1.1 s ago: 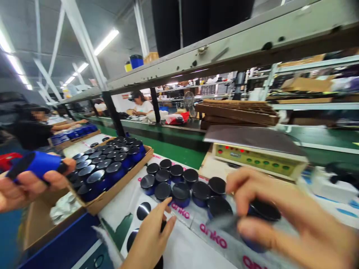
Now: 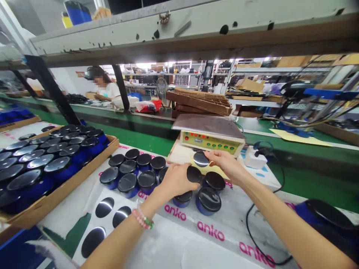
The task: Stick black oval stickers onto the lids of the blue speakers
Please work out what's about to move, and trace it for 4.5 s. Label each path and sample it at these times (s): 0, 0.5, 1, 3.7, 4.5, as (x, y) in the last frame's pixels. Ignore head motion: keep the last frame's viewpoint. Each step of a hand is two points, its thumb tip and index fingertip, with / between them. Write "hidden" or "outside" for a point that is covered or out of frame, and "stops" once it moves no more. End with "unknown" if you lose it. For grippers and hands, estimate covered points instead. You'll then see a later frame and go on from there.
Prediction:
black oval sticker: (201, 158) (182, 250) (182, 251) (194, 216) (238, 195)
blue speaker with black lid: (193, 177) (183, 253) (180, 254) (194, 219) (233, 197)
blue speaker with black lid: (209, 202) (209, 202) (209, 202) (209, 202) (211, 182)
left hand: (198, 183)/(195, 165) outside/(177, 228) outside/(178, 228) (175, 236)/(181, 223) (209, 201)/(214, 185)
right hand: (204, 152)/(209, 160) (188, 226)/(195, 245) (186, 231)/(192, 250) (278, 206)/(270, 191) (223, 210)/(226, 183)

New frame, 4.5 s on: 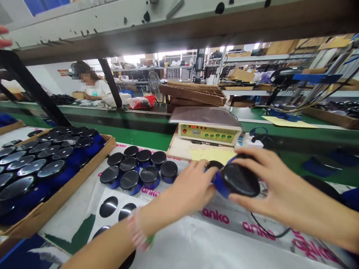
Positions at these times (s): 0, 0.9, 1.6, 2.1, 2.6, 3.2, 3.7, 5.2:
black oval sticker: (241, 179) hidden (134, 131) stops
black oval sticker: (127, 259) hidden (114, 261) (161, 216) (195, 184) (191, 186) (189, 186) (187, 176)
black oval sticker: (127, 212) (127, 212) (127, 212) (127, 212) (127, 212) (127, 212) (127, 212) (121, 218)
blue speaker with black lid: (237, 182) hidden (135, 133) stops
blue speaker with black lid: hidden (144, 134) (126, 131) stops
blue speaker with black lid: (214, 170) (133, 137) (114, 134) stops
blue speaker with black lid: (185, 185) (185, 185) (185, 185) (185, 185) (188, 192) (190, 193) (190, 192) (185, 179)
left hand: (213, 189)/(216, 173) (143, 129)/(141, 124) (116, 225)/(118, 224) (154, 205)/(154, 197) (199, 205)/(186, 180) (198, 206)/(188, 184) (198, 204)/(189, 185) (131, 240)/(101, 201)
right hand: (229, 195)/(229, 169) (143, 133)/(148, 129) outside/(111, 253) (164, 216)/(164, 217) (199, 173)/(204, 184) (196, 175)/(200, 187) (193, 176)/(199, 186) (125, 224)/(112, 219)

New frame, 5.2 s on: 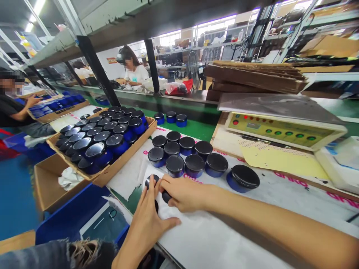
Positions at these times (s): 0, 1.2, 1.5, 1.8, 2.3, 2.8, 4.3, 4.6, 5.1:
black oval sticker: (167, 196) (219, 162) stops
black oval sticker: (148, 209) (148, 209) (148, 209) (148, 209) (148, 209) (148, 209) (234, 211) (214, 181) (214, 139)
left hand: (174, 217)/(151, 176) (220, 171)/(210, 145) (220, 170)/(210, 145) (220, 170)/(211, 146) (220, 170)/(212, 147) (153, 174)/(156, 172) (149, 188)/(149, 194) (156, 165)/(141, 140) (206, 156)/(207, 143)
right hand: (172, 202)/(160, 194) (220, 151)/(226, 158) (220, 152)/(226, 159) (220, 152)/(227, 159) (221, 155)/(224, 159) (181, 199)/(183, 200) (248, 212)/(252, 217) (232, 187)/(235, 193) (219, 132)/(217, 137)

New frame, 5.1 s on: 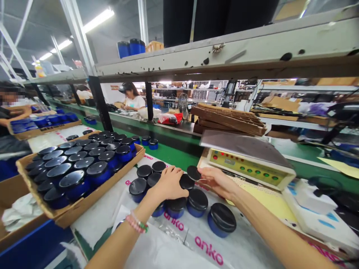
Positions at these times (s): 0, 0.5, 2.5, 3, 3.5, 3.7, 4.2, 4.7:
black oval sticker: (194, 173) (214, 201) (196, 251) outside stops
blue speaker with black lid: (186, 184) (189, 256) outside outside stops
left hand: (187, 190)/(189, 176) outside/(194, 228) outside/(180, 243) outside/(182, 253) outside/(182, 253) outside/(182, 253) outside/(182, 254) outside/(180, 248)
right hand: (197, 168)/(196, 172) (217, 184)/(220, 197) (205, 242)/(199, 244) (189, 251)/outside (185, 253)/outside (186, 257)/outside stops

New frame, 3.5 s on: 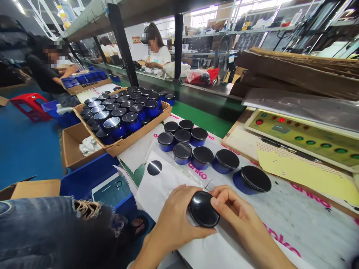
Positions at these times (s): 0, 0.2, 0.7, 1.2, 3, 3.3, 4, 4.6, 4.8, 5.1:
black oval sticker: (204, 208) (204, 209) (204, 209) (204, 209) (232, 179) stops
black oval sticker: (155, 167) (155, 167) (155, 167) (155, 167) (146, 160) (163, 164) (244, 137) hidden hidden (207, 117)
blue speaker with black lid: (202, 211) (202, 211) (203, 211) (202, 211) (230, 181) stops
left hand: (214, 234)/(206, 194) (215, 234)/(206, 194) (215, 232)/(207, 195) (213, 231)/(204, 191) (144, 158)/(147, 161) (148, 168)/(155, 160) (209, 166)/(206, 149) unknown

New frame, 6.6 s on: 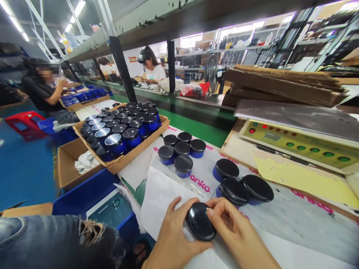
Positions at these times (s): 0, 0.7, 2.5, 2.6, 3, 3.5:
black oval sticker: (258, 188) (258, 188) (228, 173) (228, 176) (219, 127) (219, 127)
black oval sticker: (227, 168) (227, 168) hidden hidden (182, 100) (188, 111)
black oval sticker: (234, 191) (234, 191) (204, 122) (203, 121) stops
black oval sticker: (202, 221) (202, 221) (189, 115) stops
blue speaker with black lid: (256, 191) (256, 191) (226, 175) (226, 177) (218, 130) (218, 130)
blue speaker with black lid: (225, 171) (225, 171) hidden hidden (182, 102) (187, 114)
blue speaker with black lid: (233, 193) (233, 193) (204, 124) stops
blue speaker with black lid: (200, 223) (199, 224) (188, 118) stops
left hand: (205, 245)/(197, 202) (203, 243)/(198, 202) (233, 191)/(238, 164) (237, 200)/(242, 171) (189, 106)/(186, 102) (215, 90)/(203, 94)
right hand: (208, 207)/(214, 221) (210, 209)/(215, 224) (203, 125)/(207, 121) (204, 125)/(206, 122) (253, 162)/(243, 150) outside

